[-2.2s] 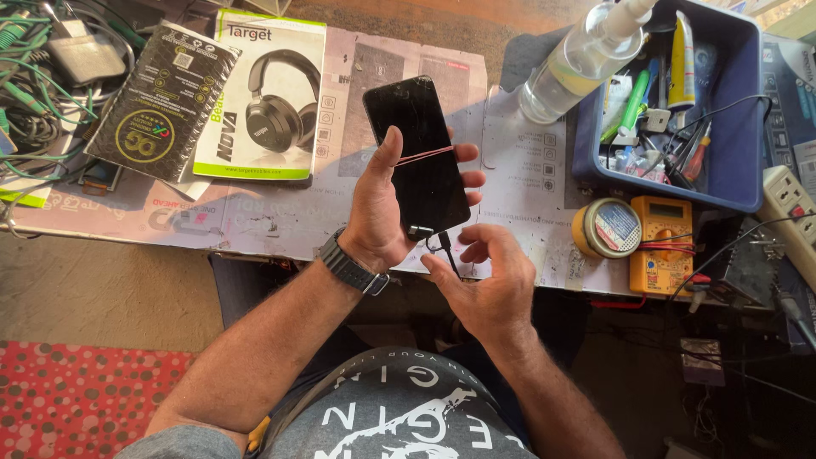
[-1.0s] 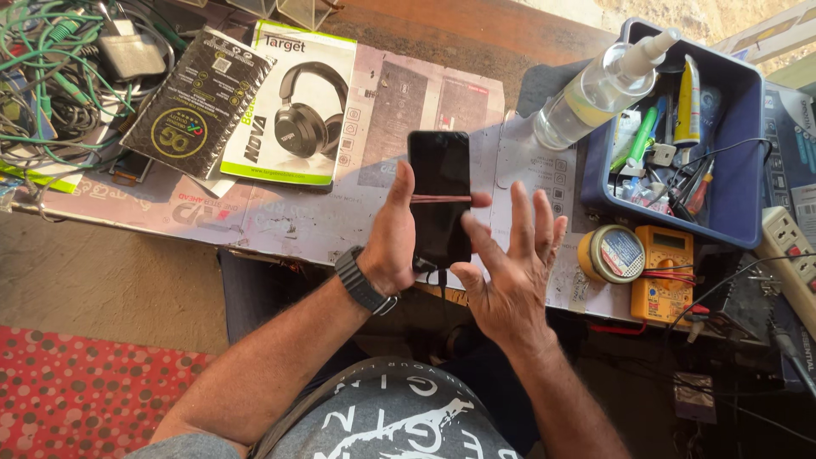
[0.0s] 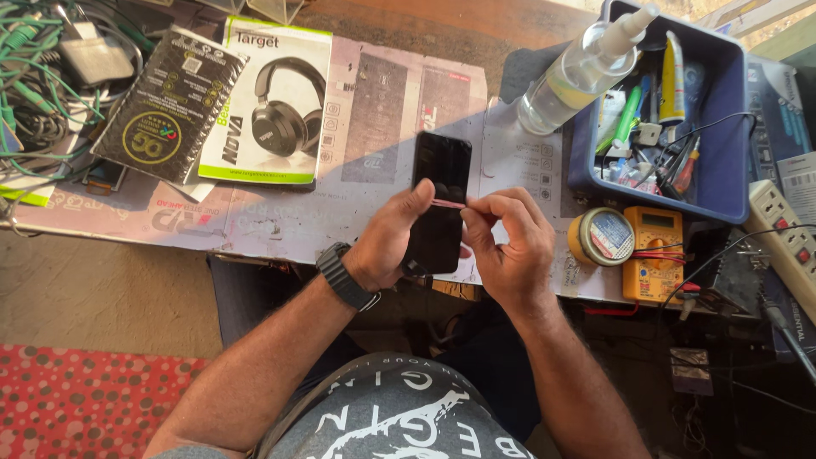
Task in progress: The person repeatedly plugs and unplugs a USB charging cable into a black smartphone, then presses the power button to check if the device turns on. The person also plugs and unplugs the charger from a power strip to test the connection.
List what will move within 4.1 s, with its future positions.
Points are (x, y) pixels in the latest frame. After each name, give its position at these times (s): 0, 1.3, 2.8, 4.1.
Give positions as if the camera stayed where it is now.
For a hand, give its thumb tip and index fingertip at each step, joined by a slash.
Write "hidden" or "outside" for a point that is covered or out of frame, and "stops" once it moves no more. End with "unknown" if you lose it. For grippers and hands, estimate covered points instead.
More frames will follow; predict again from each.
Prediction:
black smartphone: (439, 204) (422, 218) stops
red rubber band: (449, 204) (422, 218) stops
left hand: (423, 178)/(471, 209) (338, 152)/(450, 170) (377, 156)/(445, 181) (371, 155)/(442, 181)
right hand: (462, 211)/(476, 205) (434, 302)/(462, 273) (436, 279)/(447, 261) (434, 277)/(445, 260)

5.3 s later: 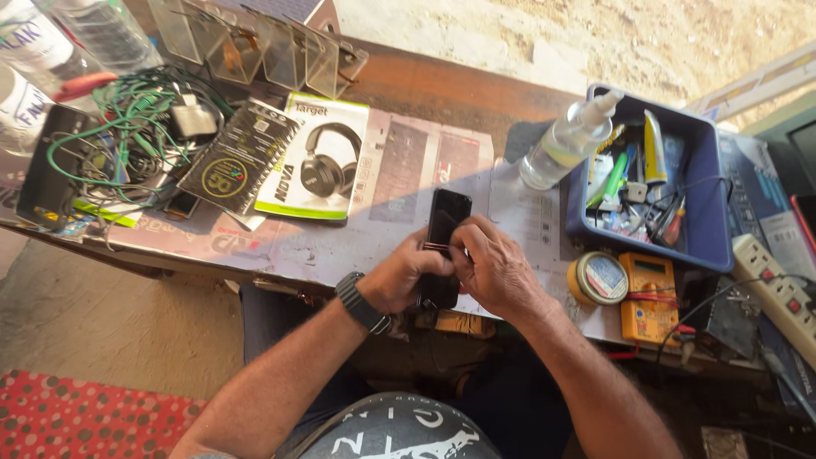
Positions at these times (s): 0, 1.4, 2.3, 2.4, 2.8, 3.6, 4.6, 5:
black smartphone: (444, 245) (458, 240) (460, 242) (459, 241) (460, 243) (464, 256) (459, 279) (442, 234)
red rubber band: (439, 246) (460, 239) (453, 240) (452, 241) (454, 243) (471, 249) (516, 237) (531, 233)
left hand: (446, 265)/(464, 240) (449, 250)/(472, 236) (455, 266)/(474, 246) (456, 270)/(472, 247) (452, 268)/(471, 253) (449, 272)/(477, 253) (433, 295)/(472, 297) (427, 207)/(465, 222)
right hand: (452, 248)/(458, 242) (488, 252)/(488, 247) (468, 247)/(471, 240) (470, 253)/(472, 244) (472, 252)/(479, 253) (511, 253)/(515, 254) (569, 190)/(572, 191) (537, 235)/(534, 229)

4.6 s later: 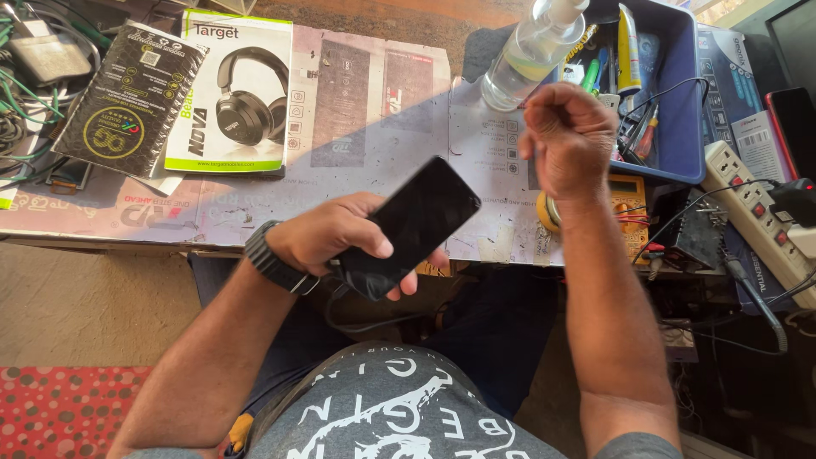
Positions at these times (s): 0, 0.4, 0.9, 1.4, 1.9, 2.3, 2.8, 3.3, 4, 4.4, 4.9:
black smartphone: (411, 226) (387, 173) (354, 154) (363, 157) (369, 157) (378, 163) (382, 168) (378, 164) (329, 134) (345, 108) (382, 108)
black USB charging cable: (331, 310) (331, 310) (403, 228) (420, 235) (424, 234) (425, 246) (430, 243) (497, 205) (444, 104) (491, 185) (491, 185)
red rubber band: (475, 165) (492, 158) stops
left hand: (381, 249)/(428, 243) (364, 143)/(414, 156) (353, 151)/(378, 134) (364, 170)/(389, 131) (361, 167)/(397, 129) (341, 167)/(409, 135) (337, 136)/(388, 124) (359, 147)/(401, 110) (270, 98)/(338, 93) (311, 105)/(380, 63) (361, 124)/(393, 66)
right hand: (531, 102)/(534, 103) (498, 160)/(494, 153) (406, 234)/(404, 220) (416, 231)/(421, 225) (426, 236)/(418, 229) (431, 238)/(423, 245) (429, 247)/(423, 255) (483, 198)/(480, 204) outside (326, 168)/(358, 55) (367, 188)/(404, 67)

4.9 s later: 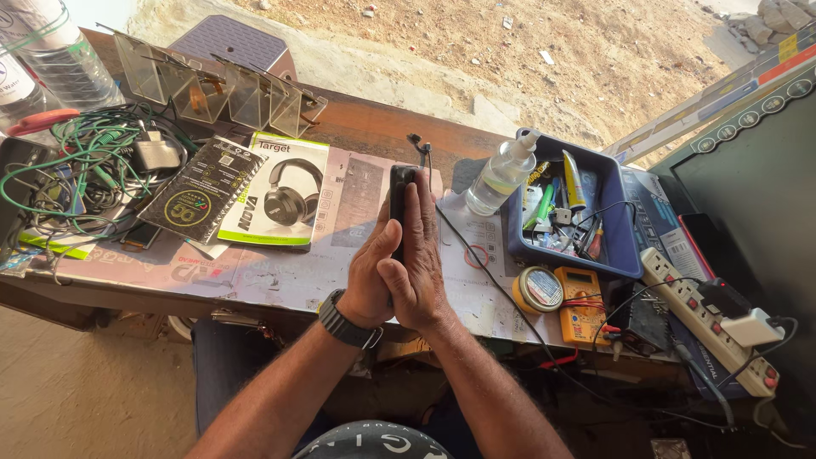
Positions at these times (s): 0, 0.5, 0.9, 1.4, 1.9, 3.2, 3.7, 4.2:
black smartphone: (399, 210) (397, 212) (371, 217) (331, 223) (318, 219) (349, 231) (368, 247) (371, 249)
black USB charging cable: (478, 259) (478, 259) (478, 259) (419, 175) (407, 140) hidden (447, 364) (392, 278)
left hand: (385, 220)/(407, 186) (382, 221)/(403, 186) (354, 215)/(391, 195) (306, 203)/(340, 193) (306, 207)/(334, 182) (323, 215)/(371, 199) (342, 226)/(375, 223) (348, 228)/(383, 225)
right hand: (387, 260)/(416, 186) (385, 261)/(411, 187) (349, 281)/(371, 201) (431, 153)/(438, 152) (419, 146)/(423, 146) unknown

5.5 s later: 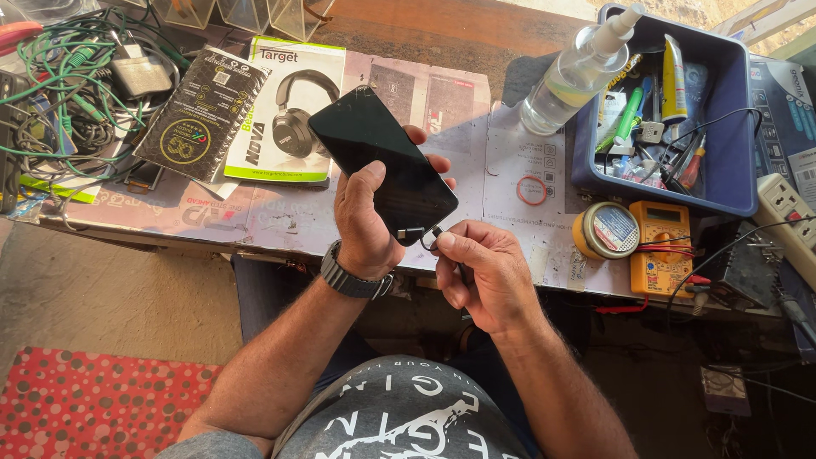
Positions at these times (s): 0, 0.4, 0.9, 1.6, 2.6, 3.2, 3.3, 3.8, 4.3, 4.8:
black smartphone: (385, 163) (387, 165) (397, 169) (416, 136) (424, 110) (425, 112) (425, 109) (427, 109) (428, 111) (429, 116)
left hand: (377, 168)/(403, 131) (380, 171)/(405, 133) (392, 173)/(423, 140) (401, 118)/(448, 99) (414, 76)/(458, 81) stops
right hand: (448, 235)/(442, 252) (448, 238)/(440, 252) (453, 240)/(446, 253) (447, 174)/(462, 158) (423, 108)/(447, 55) stops

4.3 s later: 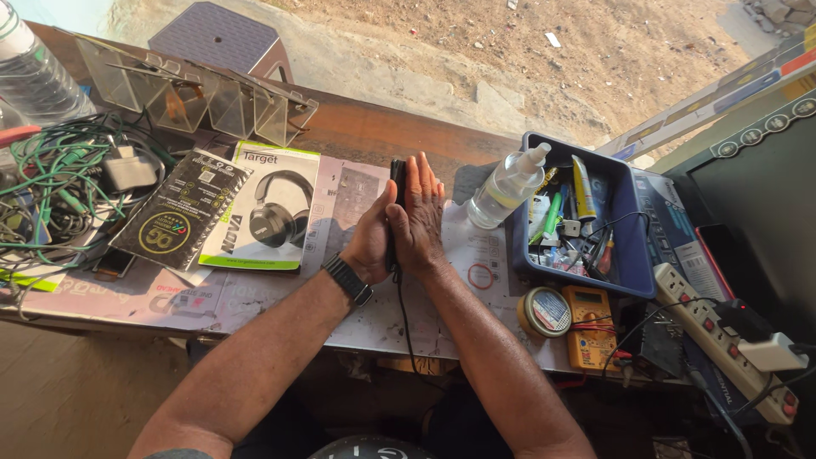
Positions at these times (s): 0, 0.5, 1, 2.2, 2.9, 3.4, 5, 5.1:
black USB charging cable: (405, 319) (405, 319) (405, 319) (405, 319) (419, 275) (422, 264) hidden (623, 268)
left hand: (387, 181)/(428, 179) (386, 183)/(426, 183) (386, 183)/(426, 181) (379, 179)/(424, 179) (372, 177)/(412, 176) (365, 174)/(398, 175) (381, 174)/(417, 174) (385, 174)/(421, 176)
right hand: (393, 207)/(417, 161) (394, 208)/(415, 162) (394, 208)/(417, 163) (435, 277)/(445, 269) (414, 269)/(419, 268) (414, 264)/(418, 262) unknown

